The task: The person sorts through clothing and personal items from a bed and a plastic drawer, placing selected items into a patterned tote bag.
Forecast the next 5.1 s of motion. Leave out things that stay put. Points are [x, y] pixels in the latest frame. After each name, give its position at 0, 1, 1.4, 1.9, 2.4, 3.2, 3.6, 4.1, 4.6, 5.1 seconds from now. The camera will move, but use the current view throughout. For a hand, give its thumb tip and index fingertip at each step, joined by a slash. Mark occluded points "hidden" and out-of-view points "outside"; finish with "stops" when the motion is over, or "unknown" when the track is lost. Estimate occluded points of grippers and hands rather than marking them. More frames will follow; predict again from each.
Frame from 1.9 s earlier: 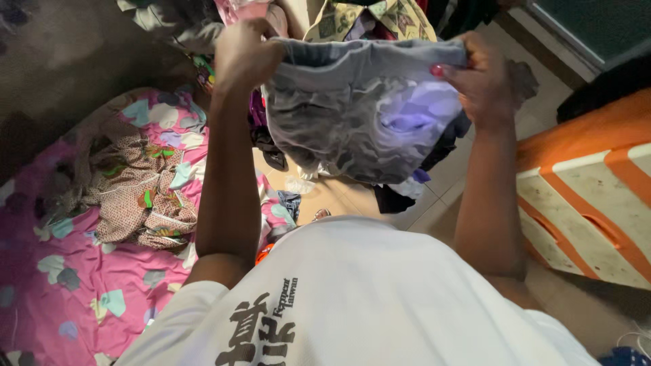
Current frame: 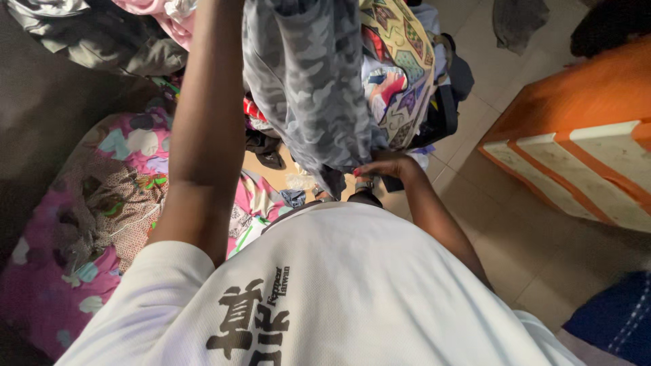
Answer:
grey camouflage pants: [308, 86] [349, 92] [352, 81] [347, 75] [371, 71] [389, 69] [381, 79] [405, 62] [381, 83] [405, 83]
right hand: [357, 165]/[354, 156] [362, 153]/[374, 130] [302, 58]/[296, 43] [339, 8]/[332, 3] outside [398, 17]/[416, 12] [379, 27]/[383, 24] [453, 4]/[452, 4] [455, 44]/[446, 11] [473, 53]/[468, 15]

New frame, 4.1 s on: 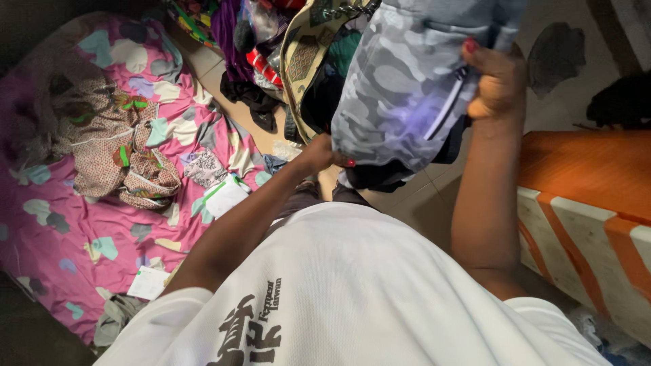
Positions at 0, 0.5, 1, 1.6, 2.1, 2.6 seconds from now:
grey camouflage pants: [407, 91] [373, 109] [391, 129] [413, 137] [336, 150] [409, 97]
left hand: [349, 164]/[351, 152] [291, 165]/[299, 171] [242, 144]/[254, 140] [316, 172]/[337, 168] [203, 127]/[202, 109] [418, 65]/[409, 35]
right hand: [472, 51]/[472, 49] [450, 114]/[454, 72] [466, 128]/[477, 81] [536, 122]/[525, 83] [447, 177]/[444, 131] [522, 149]/[521, 130]

